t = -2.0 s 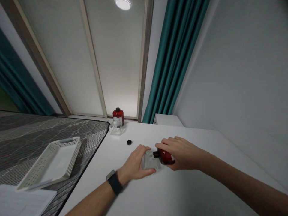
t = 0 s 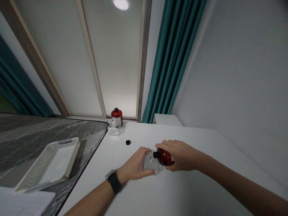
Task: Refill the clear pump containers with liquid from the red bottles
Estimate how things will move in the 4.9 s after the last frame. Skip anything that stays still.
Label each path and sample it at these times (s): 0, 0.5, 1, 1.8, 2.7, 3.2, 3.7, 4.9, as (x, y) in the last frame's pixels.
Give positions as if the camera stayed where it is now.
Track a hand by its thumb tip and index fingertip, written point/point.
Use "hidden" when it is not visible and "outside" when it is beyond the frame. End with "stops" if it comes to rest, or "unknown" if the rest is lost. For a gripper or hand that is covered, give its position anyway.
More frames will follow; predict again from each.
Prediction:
left hand: (153, 174)/(152, 153) (151, 175)/(151, 157) (153, 175)/(154, 155) (155, 175)/(158, 155) (156, 176)/(155, 160) (156, 176)/(153, 162) (157, 177)/(153, 161) (154, 177)/(150, 158)
right hand: (167, 166)/(157, 150) (169, 172)/(160, 154) (169, 173)/(159, 157) (170, 173)/(158, 158) stops

